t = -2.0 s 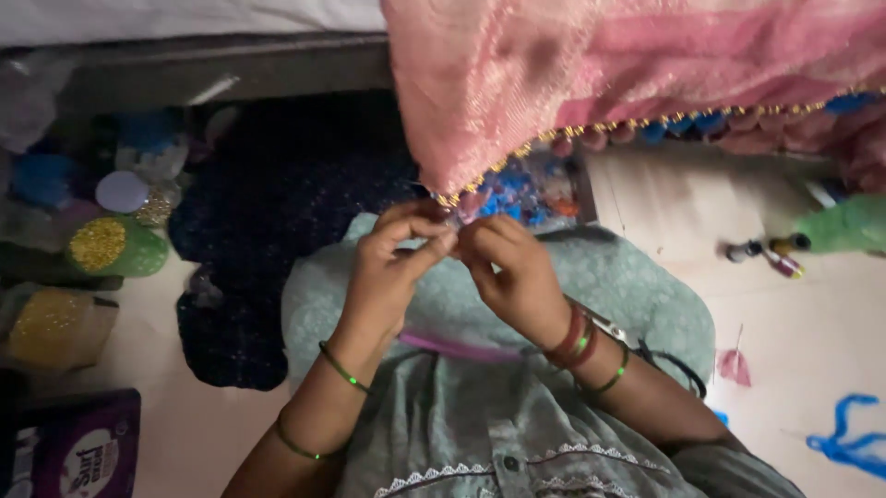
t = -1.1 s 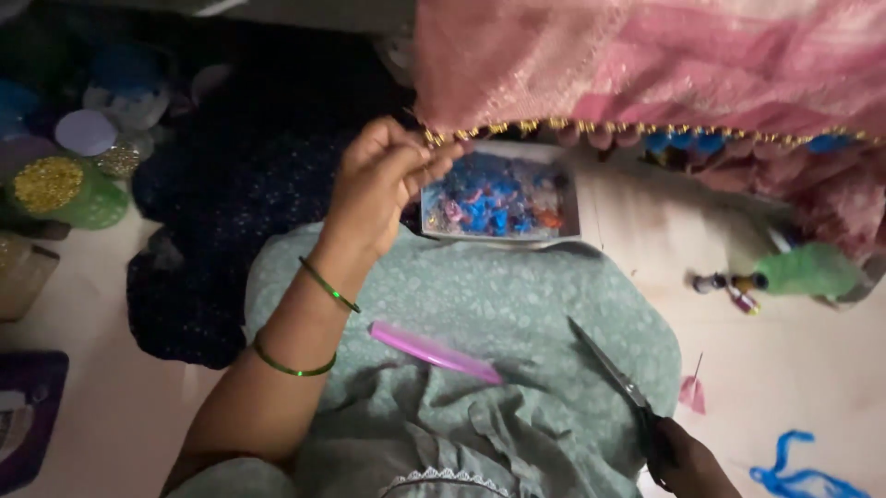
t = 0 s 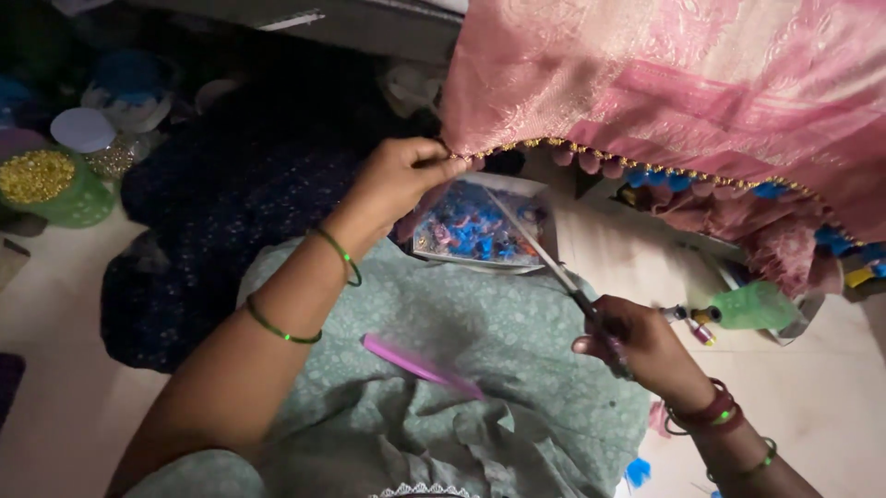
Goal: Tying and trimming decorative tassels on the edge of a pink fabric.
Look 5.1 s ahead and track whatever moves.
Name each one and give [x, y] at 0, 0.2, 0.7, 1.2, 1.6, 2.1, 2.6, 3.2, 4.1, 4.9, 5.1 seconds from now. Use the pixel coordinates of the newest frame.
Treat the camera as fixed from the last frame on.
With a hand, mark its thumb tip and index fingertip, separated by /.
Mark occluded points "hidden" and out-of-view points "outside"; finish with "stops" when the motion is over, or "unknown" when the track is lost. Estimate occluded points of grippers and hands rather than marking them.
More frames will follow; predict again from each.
black-handled scissors: [565, 279] [571, 262] [541, 227] [524, 217] [520, 215] [543, 300] [544, 347] stops
pink fabric with beaded tassel edge: [651, 86] [660, 84] [675, 95] [673, 92] [677, 86] [614, 119] [614, 119] [614, 119] [614, 119] [610, 128] [604, 120]
pink thread bundle with needle: hidden hidden [459, 178] [460, 179] [457, 177] [388, 257] [350, 305] [447, 240] [564, 252] [431, 263] [446, 259]
left hand: [458, 166]/[458, 171] [461, 172]/[466, 181] [458, 180]/[465, 189] [454, 189]/[462, 195] [453, 185]/[459, 193] [388, 252]/[397, 258] [326, 334]/[340, 338] [388, 226]/[395, 223] [445, 262]/[452, 257] [454, 160]/[457, 180] [452, 173]/[460, 177]
right hand: [572, 350]/[598, 342] [583, 337]/[616, 325] [557, 299]/[596, 276] [536, 284]/[564, 245] [532, 284]/[559, 249] [558, 334]/[577, 324] [545, 332]/[541, 325] [517, 242]/[511, 234] [700, 224]/[695, 224] [481, 252]/[484, 245] [495, 248]/[495, 242]

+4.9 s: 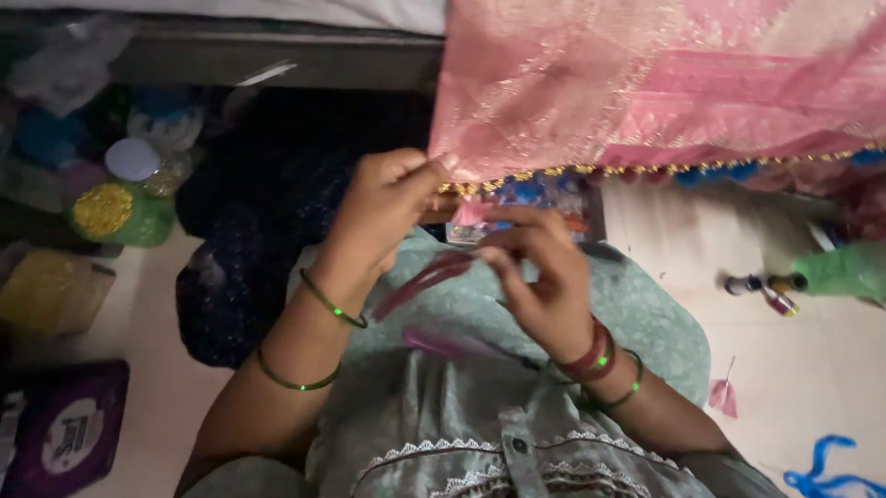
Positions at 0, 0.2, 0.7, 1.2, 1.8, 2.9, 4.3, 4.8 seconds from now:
pink fabric with beaded tassel edge: [630, 86] [621, 77] [634, 79] [633, 77] [630, 82] [650, 83] [655, 60] [683, 41]
pink thread bundle with needle: [426, 281] [445, 272] [455, 264] [462, 232] [463, 231] [465, 252] [515, 105] [525, 207]
left hand: [442, 162]/[450, 182] [441, 178]/[452, 179] [443, 199]/[447, 189] [442, 192]/[441, 181] [432, 177]/[434, 163] [462, 214]/[459, 214] [455, 208]/[450, 208] [457, 196]/[452, 191]
right hand: [479, 261]/[481, 255] [496, 254]/[495, 247] [471, 227]/[467, 211] [478, 227]/[471, 213] [480, 231]/[476, 217] [481, 226]/[480, 212] outside [748, 209]/[740, 176]

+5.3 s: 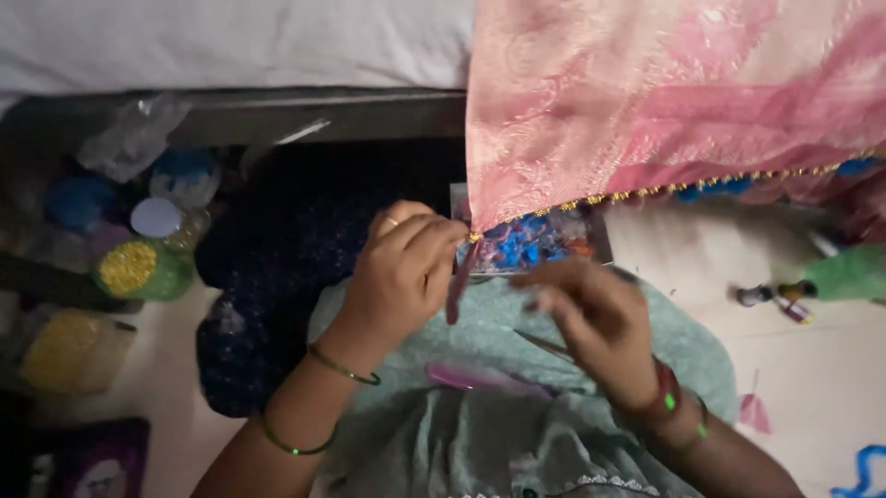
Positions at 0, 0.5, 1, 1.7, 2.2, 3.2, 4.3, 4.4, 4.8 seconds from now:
pink fabric with beaded tassel edge: [651, 97] [619, 111] [610, 116] [605, 124] [596, 139] [603, 134] stops
pink thread bundle with needle: [461, 281] [497, 286] [474, 242] [464, 260] [461, 264] [468, 265] [472, 281] [468, 281] [457, 283]
left hand: [450, 245]/[461, 231] [455, 234]/[459, 222] [452, 232]/[448, 229] [444, 256]/[454, 245] [455, 266]/[446, 273] [453, 280]/[454, 267] [448, 257]/[457, 240] [441, 256]/[459, 237] [448, 248]/[451, 236]
right hand: [537, 296]/[527, 282] [492, 213]/[486, 199] [486, 227]/[470, 214] [466, 261]/[474, 259] [467, 260]/[476, 258] [470, 264]/[478, 264] [474, 316]/[481, 305] [462, 322]/[471, 307] [470, 353]/[458, 313]

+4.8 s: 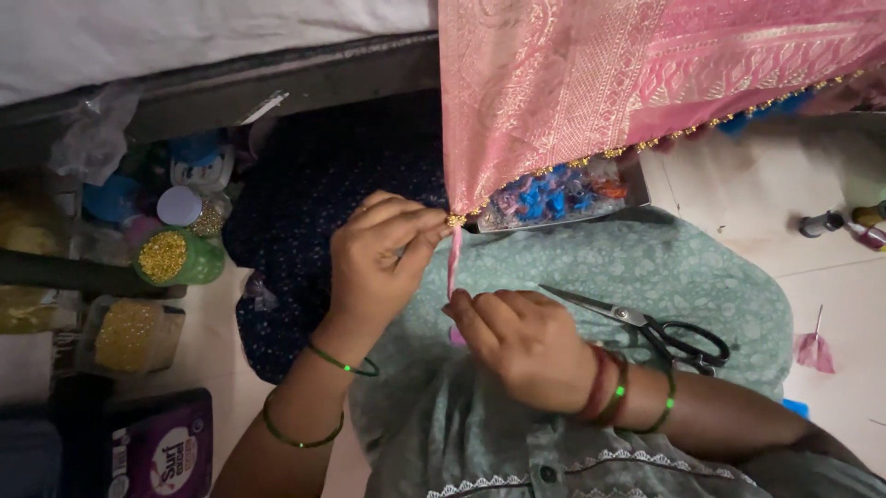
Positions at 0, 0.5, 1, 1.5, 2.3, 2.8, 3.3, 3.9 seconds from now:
pink fabric with beaded tassel edge: [609, 75] [607, 87] [608, 83] [634, 72] [628, 52] [632, 51] [644, 54] [645, 57]
pink thread bundle with needle: [454, 263] [462, 261] [447, 258] [465, 250] [475, 245] [469, 257] [462, 281] [467, 236]
left hand: [441, 226]/[442, 213] [443, 244]/[443, 236] [444, 238]/[452, 240] [454, 259]/[460, 265] [477, 196]/[482, 208] [474, 199]/[481, 212] [466, 229]/[473, 220] [459, 230]/[470, 244]
right hand: [475, 334]/[457, 295] [479, 315]/[481, 293] [460, 329]/[444, 298] [485, 219]/[463, 229] [480, 270]/[464, 286] [470, 293]/[449, 310] [464, 296]/[447, 328] [489, 248]/[485, 226]

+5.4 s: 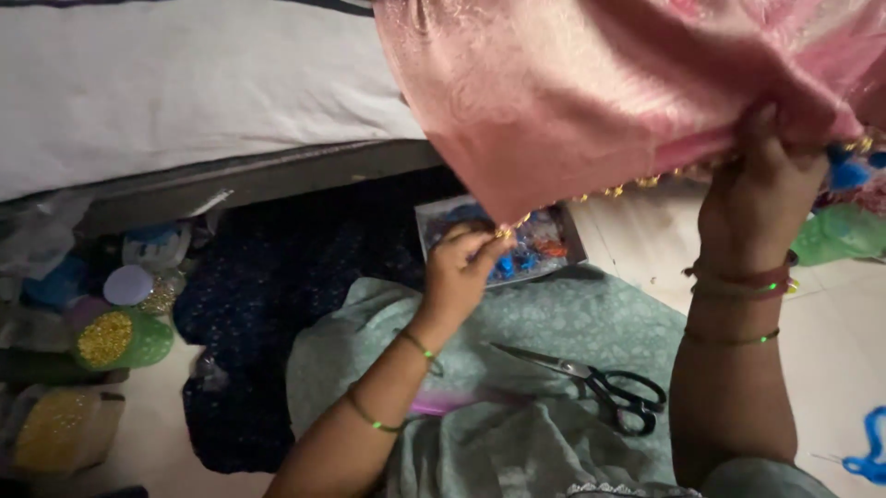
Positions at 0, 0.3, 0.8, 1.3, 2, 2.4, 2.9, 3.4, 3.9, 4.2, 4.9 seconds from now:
pink plastic comb: [464, 401] [464, 401] [464, 401] [464, 401] [464, 401] [444, 384] [511, 266] [510, 292] [500, 281] [502, 279] [535, 274]
pink fabric with beaded tassel edge: [609, 90] [599, 94] [590, 104] [586, 120] [483, 192] [500, 178] [545, 142] [560, 125] [559, 120] stops
pink thread bundle with needle: hidden [495, 266] [476, 291] [479, 307] [479, 294] [450, 253] [447, 303] [445, 289] [442, 280] [445, 288] [434, 279]
left hand: [502, 245]/[499, 238] [485, 247]/[494, 246] [477, 267]/[470, 256] [490, 248]/[498, 255] [482, 247]/[480, 254] [452, 239]/[458, 243] [442, 245]/[453, 259] [445, 256]/[456, 263] [441, 257]/[451, 266] [437, 257]/[448, 266] [440, 249]/[450, 257]
right hand: [750, 116]/[743, 122] [595, 203]/[582, 184] [492, 247]/[480, 256] [491, 268]/[475, 278] [481, 263]/[473, 273] [465, 400]/[451, 378] [507, 286]/[478, 268] [502, 299]/[478, 303] [495, 275]/[464, 280] [493, 285]/[463, 288] [502, 311]/[468, 308]

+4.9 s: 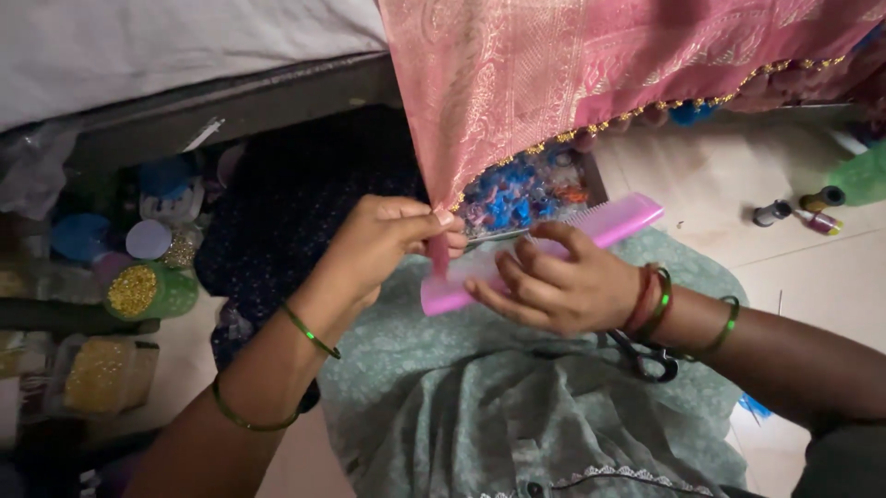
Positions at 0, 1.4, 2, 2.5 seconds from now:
pink plastic comb: [540, 253] [544, 220] [533, 256] [523, 271]
right hand: [511, 287]/[473, 284] [508, 243]/[462, 231] [506, 272]/[460, 265] [498, 289]/[462, 281]

